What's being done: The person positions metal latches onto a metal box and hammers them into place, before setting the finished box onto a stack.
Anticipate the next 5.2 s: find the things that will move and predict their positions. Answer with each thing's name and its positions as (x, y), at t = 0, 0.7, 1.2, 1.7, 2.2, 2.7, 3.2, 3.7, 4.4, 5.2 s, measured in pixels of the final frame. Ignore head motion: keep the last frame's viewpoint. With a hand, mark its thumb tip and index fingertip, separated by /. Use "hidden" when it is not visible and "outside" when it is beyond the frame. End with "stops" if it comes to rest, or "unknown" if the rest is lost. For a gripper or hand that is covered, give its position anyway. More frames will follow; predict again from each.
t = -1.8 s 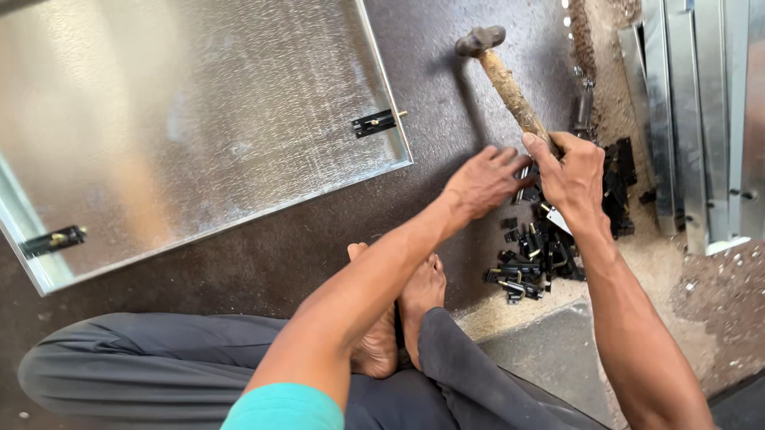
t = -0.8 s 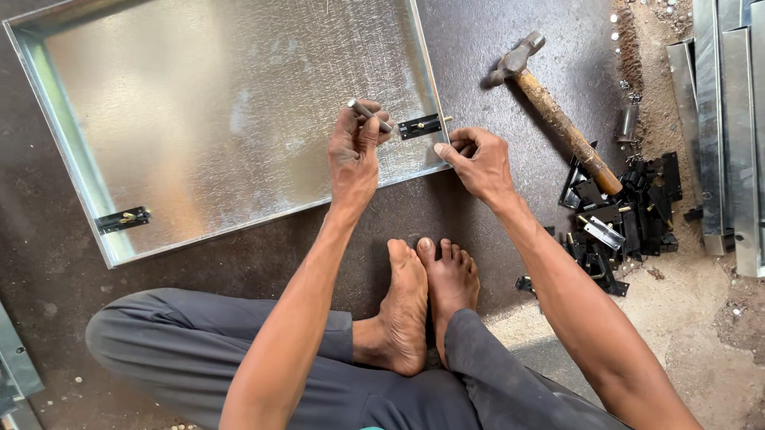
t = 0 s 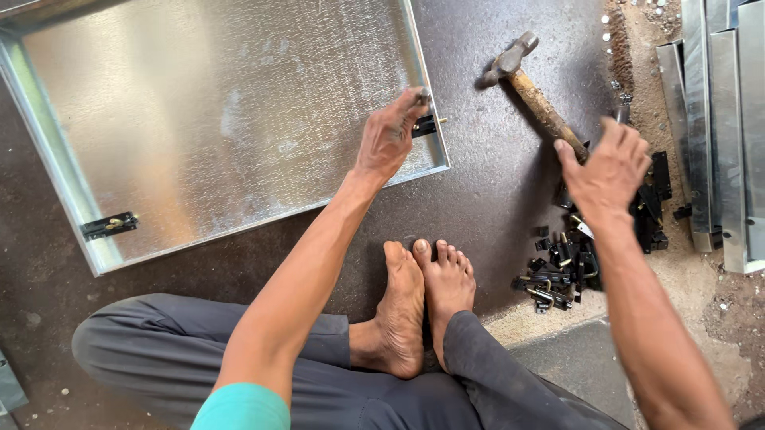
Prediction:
wooden-handled hammer: (544, 110) (504, 153) (561, 136) (493, 168) (552, 226) (556, 239) (501, 211) (511, 163) (508, 211) (533, 237)
thin steel punch rod: (421, 102) (424, 110) (426, 114) (431, 115) (559, 145) stops
thick steel cylinder tool: (623, 112) (623, 112) (623, 112) (623, 112) (623, 112) (583, 101) (425, 99) (431, 111) (419, 101) (519, 158)
left hand: (422, 106)/(429, 97) (422, 115)/(429, 101) (420, 119)/(428, 104) (423, 114)/(435, 106) (619, 108)/(591, 109) (565, 122)/(578, 97) (421, 107)/(426, 87) (419, 114)/(423, 97) (428, 110)/(436, 102) (415, 149)/(409, 131)
right hand: (562, 141)/(604, 121) (525, 229)/(513, 240) (562, 238)/(549, 247) (517, 230)/(522, 245) (555, 277)/(548, 295) (560, 291)/(554, 312) (513, 261)/(515, 285) (511, 217)/(507, 227) (517, 261)/(524, 263) (631, 125)/(637, 118)

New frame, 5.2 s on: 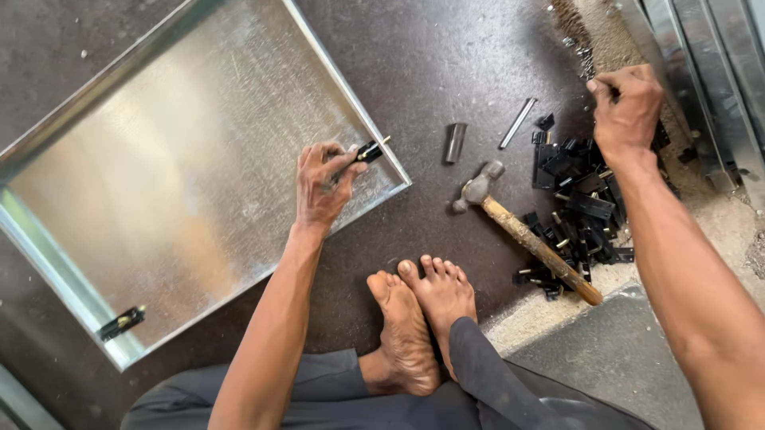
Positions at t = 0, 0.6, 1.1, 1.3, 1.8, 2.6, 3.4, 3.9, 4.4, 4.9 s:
wooden-handled hammer: (524, 235) (524, 235) (524, 235) (500, 228) (430, 196) (436, 180) (445, 175) (436, 167) (439, 208) (489, 113)
shallow sheet-metal box with two latches: (191, 173) (191, 181) (198, 176) (203, 179) (210, 191) (209, 196) (205, 182) (202, 170) (191, 181) (151, 182)
short dark metal punch: (342, 171) (319, 210) (336, 201) (342, 198) hidden hidden (328, 100) (339, 88) (344, 108) (349, 129)
left hand: (363, 170)/(353, 154) (340, 207)/(325, 214) (354, 204)/(338, 195) (354, 202)/(341, 193) (353, 202)/(344, 197) (363, 201)/(351, 193) (350, 109)/(341, 106) (335, 115)/(338, 114) (351, 125)/(334, 117) (360, 125)/(355, 126)
right hand: (590, 89)/(595, 80) (390, 201)/(390, 187) (479, 237)/(497, 217) (510, 259)/(536, 245) (449, 242)/(456, 245) (440, 235)/(449, 252) (440, 234)/(448, 242) (446, 222)/(449, 238) (449, 265)/(450, 273) (474, 174)/(474, 184)

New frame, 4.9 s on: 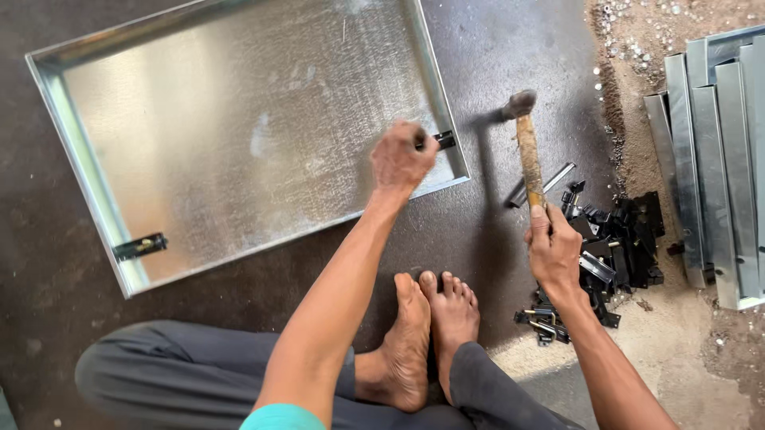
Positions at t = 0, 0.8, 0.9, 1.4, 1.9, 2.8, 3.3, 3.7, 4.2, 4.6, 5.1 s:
wooden-handled hammer: (530, 165) (512, 210) stops
shallow sheet-metal box with two latches: (251, 131) (251, 131) (251, 131) (264, 195) outside outside outside hidden hidden hidden hidden
shallow sheet-metal box with white smear: hidden hidden hidden hidden hidden hidden hidden outside outside (530, 220) (268, 176)
short dark metal punch: (420, 141) (339, 212) (342, 219) hidden hidden hidden outside (382, 241) hidden hidden hidden
left hand: (431, 140)/(425, 140) (355, 200)/(351, 192) (350, 209)/(345, 199) (252, 250)/(269, 248) outside outside outside (408, 236)/(412, 222) (628, 283)/(612, 212) (307, 235)/(304, 190) (250, 217)/(244, 202)
right hand: (535, 207)/(525, 217) (445, 249)/(456, 260) (430, 241)/(444, 252) (394, 268)/(383, 252) (253, 347)/(195, 315) outside (42, 258)/(50, 234) (669, 103)/(662, 78) (749, 163)/(754, 135) (545, 317)/(544, 276) (385, 241)/(379, 215)

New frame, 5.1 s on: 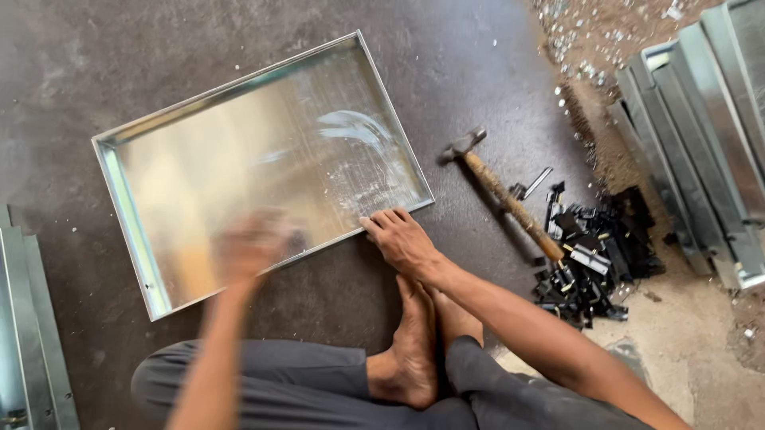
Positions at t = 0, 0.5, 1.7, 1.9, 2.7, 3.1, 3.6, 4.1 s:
wooden-handled hammer: (502, 197) (502, 197) (502, 197) (502, 197) (502, 197) (464, 191) (446, 219) (435, 220)
shallow sheet-metal box with white smear: (263, 173) (255, 190) (255, 190) (255, 190) (260, 199) stops
black latch with brass bolt: hidden (556, 215) (379, 216) (381, 212) (403, 201) stops
short dark metal punch: hidden (347, 245) (356, 219) (362, 219) (378, 213) (379, 215) (380, 214) (387, 210)
left hand: (261, 235)/(255, 223) (373, 249)/(360, 240) (369, 219)/(372, 210) (374, 219)/(375, 207) (396, 213)/(390, 202) (397, 213)/(392, 202) (398, 210)/(393, 206) (396, 210)/(392, 209)
right hand: (373, 240)/(364, 219) (550, 218)/(560, 207) (452, 187)/(449, 185) (411, 196)/(407, 191) (413, 207)/(421, 206) (481, 219)/(499, 203) (469, 260)/(474, 272) (462, 252)/(467, 264)

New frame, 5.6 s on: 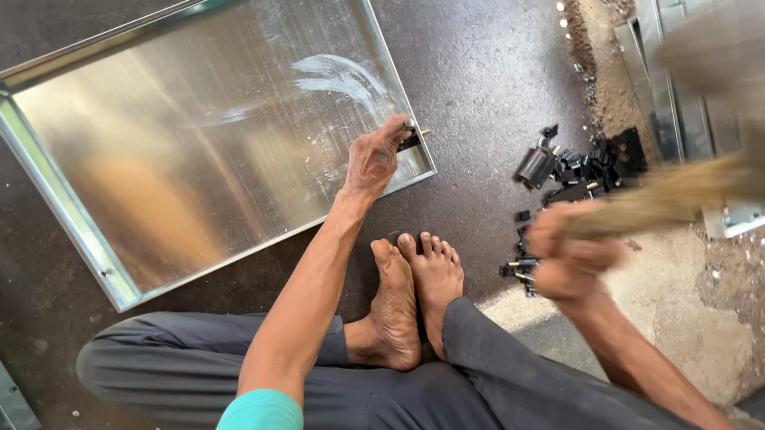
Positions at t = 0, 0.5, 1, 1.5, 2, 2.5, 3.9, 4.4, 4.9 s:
wooden-handled hammer: (663, 191) (495, 171) (604, 228) (500, 199) (445, 174) (452, 170) (507, 190) (507, 190) (504, 173)
shallow sheet-metal box with white smear: (221, 137) (221, 137) (221, 137) (221, 137) (221, 137) (221, 137) (221, 137) (204, 140) (217, 139)
thin steel punch rod: (409, 125) (401, 123) (526, 208) stops
thick steel cylinder tool: (533, 166) (533, 166) (546, 166) (392, 125) (393, 124) (401, 121) (491, 193) stops
black latch with brass bolt: (408, 140) (408, 140) (408, 140) (408, 140) (408, 140) (408, 140) (408, 140) (389, 58) (384, 115)
short dark metal punch: hidden hidden hidden hidden hidden hidden hidden (345, 126) (368, 171)
left hand: (403, 136)/(408, 119) (403, 131)/(403, 123) (537, 167)/(530, 162) (394, 132)/(396, 109) (393, 131)/(398, 115) (395, 131)/(399, 113) (392, 202)/(369, 187) (375, 144)/(351, 142) (381, 178)/(368, 168)
right hand: (544, 226)/(531, 227) (507, 224)/(507, 237) (583, 281)/(566, 304) (521, 245)/(515, 269) (481, 216)/(482, 228) (475, 221)/(479, 225) (584, 112)/(584, 119) (393, 139)/(398, 121) (520, 217)/(541, 215)

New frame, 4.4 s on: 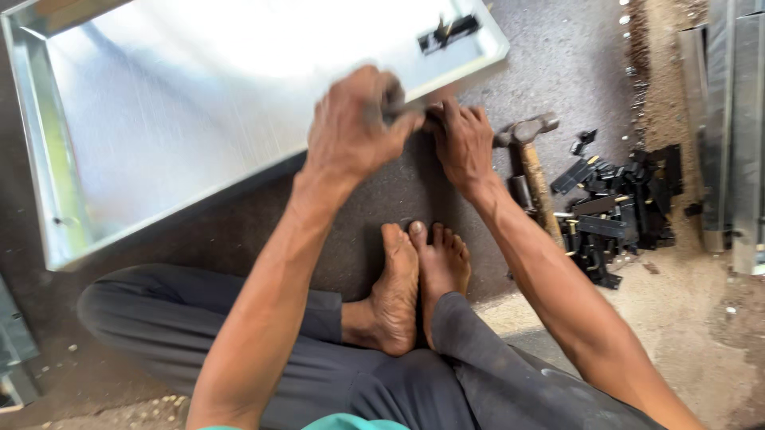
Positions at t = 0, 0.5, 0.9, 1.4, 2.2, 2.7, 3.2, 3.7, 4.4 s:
wooden-handled hammer: (538, 185) (547, 177) (490, 168) (485, 175) (474, 172) (479, 161) (519, 140) (525, 180) (528, 149)
shallow sheet-metal box with white smear: (239, 96) (252, 97) (255, 100) (249, 107) (246, 97) (244, 96) (249, 97) (248, 99) (257, 72)
black latch with brass bolt: (448, 33) (433, 95) (433, 95) (433, 95) (433, 95) (437, 103) (442, 101) (441, 106) (443, 93)
short dark metal punch: (390, 102) (402, 154) (399, 171) (401, 156) (404, 132) (404, 73) hidden hidden hidden
left hand: (418, 125)/(393, 120) (414, 162)/(403, 150) (411, 164)/(403, 157) (415, 168)/(406, 160) (422, 133)/(407, 136) (429, 92)/(408, 87) (407, 94)/(403, 83) (421, 103)/(415, 91) (387, 154)/(366, 149)
right hand: (433, 123)/(442, 104) (553, 225)/(575, 226) (510, 221)/(508, 231) (500, 224)/(499, 247) (494, 220)/(500, 243) (504, 214)/(502, 234) (513, 215)/(503, 239) (533, 238)/(524, 254) (486, 183)/(491, 171)

